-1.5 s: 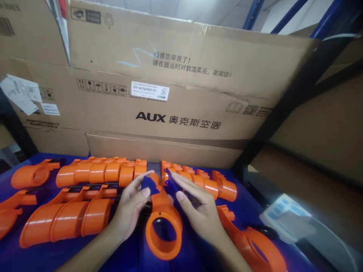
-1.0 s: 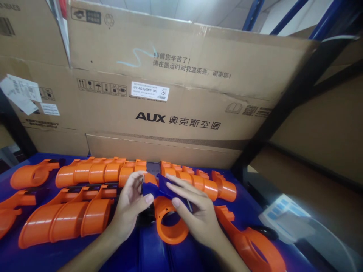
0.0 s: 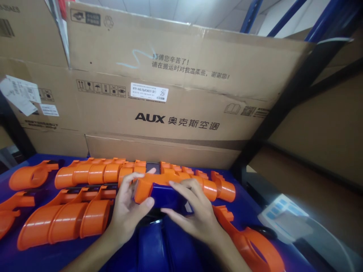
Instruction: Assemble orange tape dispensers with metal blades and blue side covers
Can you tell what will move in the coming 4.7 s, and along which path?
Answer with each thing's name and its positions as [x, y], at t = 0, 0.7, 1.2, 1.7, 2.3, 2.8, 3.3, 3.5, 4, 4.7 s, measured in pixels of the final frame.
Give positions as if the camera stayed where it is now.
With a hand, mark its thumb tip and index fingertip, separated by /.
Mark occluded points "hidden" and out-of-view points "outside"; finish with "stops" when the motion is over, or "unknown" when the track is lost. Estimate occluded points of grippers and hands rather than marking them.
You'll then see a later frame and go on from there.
orange tape dispenser body: [159, 187] [156, 186] [153, 186] [167, 197] [118, 184] [38, 164] hidden hidden hidden [49, 174]
large blue side cover: [168, 198] [166, 198] [165, 198] [177, 178] [138, 165] hidden hidden hidden hidden hidden
orange tape dispenser body: [65, 178] [65, 178] [65, 178] [65, 178] [65, 178] [65, 178] [65, 178] [65, 178] [69, 165] [172, 213]
left hand: [151, 198]/[142, 174] [152, 194]/[139, 180] [151, 189]/[138, 176] [162, 213]/[155, 175] [108, 179]/[113, 166] [37, 155]/[35, 157] [64, 165]/[64, 166] [66, 172]/[75, 163] [66, 173]/[80, 158] [161, 237]/[188, 208]
right hand: [166, 208]/[170, 180] [166, 209]/[169, 183] [165, 208]/[167, 179] [183, 187]/[173, 173] [195, 187]/[168, 178] [198, 182]/[169, 185] [199, 182]/[171, 189] [200, 182]/[172, 190] [202, 182]/[173, 190] [183, 177]/[178, 176]

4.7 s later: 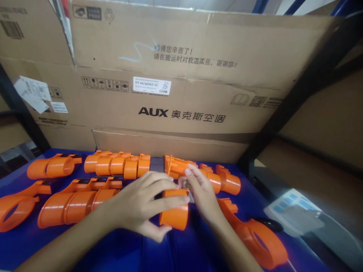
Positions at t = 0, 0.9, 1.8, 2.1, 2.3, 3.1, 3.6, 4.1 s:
orange tape dispenser body: [174, 200] [144, 197] [150, 203] [151, 206] [151, 210] [152, 210] [150, 204] [154, 209]
metal blade: hidden hidden [179, 177] [182, 177] [181, 177] [177, 172] [171, 167] [169, 168]
left hand: [164, 222]/[189, 196] [146, 172]/[147, 165] [152, 176]/[150, 165] [153, 178]/[151, 165] [154, 179]/[152, 166] [155, 175]/[155, 169] [151, 170]/[150, 166] [154, 175]/[151, 164]
right hand: [185, 168]/[181, 168] [189, 189]/[197, 195] [177, 176]/[179, 185] [181, 172]/[184, 180] [178, 175]/[181, 180] [179, 172]/[175, 181] [189, 169]/[181, 166] [184, 173]/[177, 175]

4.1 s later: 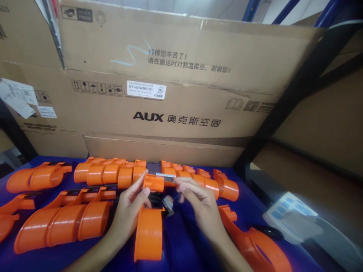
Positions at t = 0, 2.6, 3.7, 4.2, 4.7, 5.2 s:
orange tape dispenser body: [149, 224] [131, 216] [154, 237] [147, 234] stops
metal blade: [165, 177] [145, 165] [162, 184] [155, 179] stops
black roller: hidden [166, 188] [163, 189] [154, 185] stops
left hand: [149, 185]/[146, 171] [136, 174]/[138, 169] [161, 200]/[157, 182] [155, 190]/[151, 177] stops
right hand: [181, 182]/[173, 184] [175, 192]/[173, 187] [170, 190]/[169, 184] [180, 178]/[176, 185] [171, 188]/[168, 207] [178, 199]/[173, 202]

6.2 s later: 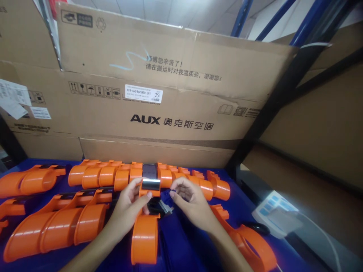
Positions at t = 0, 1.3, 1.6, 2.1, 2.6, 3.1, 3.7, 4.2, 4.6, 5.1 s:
orange tape dispenser body: [145, 230] [147, 233] [148, 234] [150, 234] [145, 249] [144, 246] [142, 231] [161, 248] [158, 237] [165, 213]
small blue end cap: hidden [165, 199] [164, 196] [164, 194] [169, 211] [160, 207] [142, 184] [158, 205] [147, 190] [145, 191]
large blue side cover: hidden hidden hidden hidden hidden hidden hidden [179, 205] [164, 191] [169, 190]
left hand: [152, 190]/[149, 179] [154, 191]/[150, 183] [154, 194]/[151, 186] [154, 193]/[151, 185] [164, 209]/[161, 184] [165, 213]/[165, 186] [142, 185]/[156, 184] [157, 207]/[165, 198] [151, 193]/[157, 187] [150, 193]/[147, 180]
right hand: [170, 189]/[173, 190] [166, 201]/[169, 207] [164, 200]/[168, 208] [163, 201]/[167, 207] [172, 197]/[162, 182] [164, 202]/[162, 192] [176, 211]/[184, 217] [176, 186]/[184, 196] [169, 188]/[169, 195] [170, 195]/[169, 184]

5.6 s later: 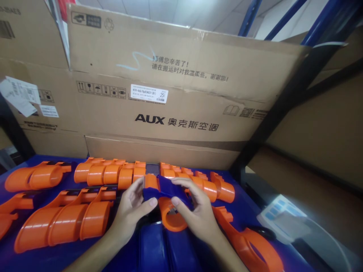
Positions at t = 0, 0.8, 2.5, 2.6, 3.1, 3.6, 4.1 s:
orange tape dispenser body: [167, 206] [158, 189] [162, 192] [152, 188] [59, 159] hidden hidden
orange tape dispenser body: [82, 172] [82, 172] [82, 172] [82, 172] [82, 172] [82, 172] [87, 166]
small blue end cap: [150, 194] hidden [190, 167] [187, 166] hidden hidden hidden
large blue side cover: [172, 190] [167, 202] [182, 184] [176, 181] hidden hidden hidden
left hand: [154, 197]/[149, 176] [154, 200]/[147, 182] [165, 212]/[154, 175] [150, 199]/[144, 173] [64, 157]/[57, 146] [82, 169]/[81, 162] [85, 175]/[99, 156]
right hand: [173, 195]/[173, 182] [167, 210]/[172, 190] [189, 197]/[174, 175] [195, 190]/[176, 173] [202, 188]/[174, 176] [201, 188]/[172, 184] [203, 188]/[174, 183]

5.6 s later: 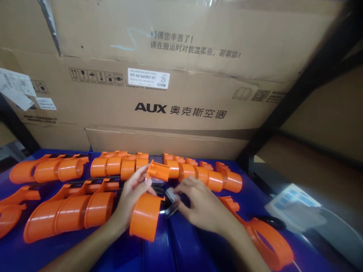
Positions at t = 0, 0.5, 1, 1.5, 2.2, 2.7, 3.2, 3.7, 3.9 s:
orange tape dispenser body: [147, 208] [148, 208] [149, 209] [150, 217] [152, 220] [151, 218] [145, 214] [157, 222] [153, 218]
metal blade: [171, 196] [172, 195] [176, 180] [180, 173] [179, 172] [177, 174] [177, 173] [172, 178] [169, 172]
left hand: [152, 177]/[151, 165] [152, 177]/[149, 164] [151, 177]/[148, 166] [154, 179]/[153, 171] [154, 179]/[154, 171] [154, 178]/[150, 170] [151, 173]/[153, 174] [159, 182]/[157, 179] [154, 178]/[153, 175]
right hand: [178, 196]/[176, 195] [180, 202]/[175, 204] [180, 177]/[179, 178] [183, 171]/[184, 170] [183, 171]/[185, 172] [180, 173]/[185, 176] [180, 174]/[184, 178] [175, 180]/[177, 184] [179, 175]/[177, 174]

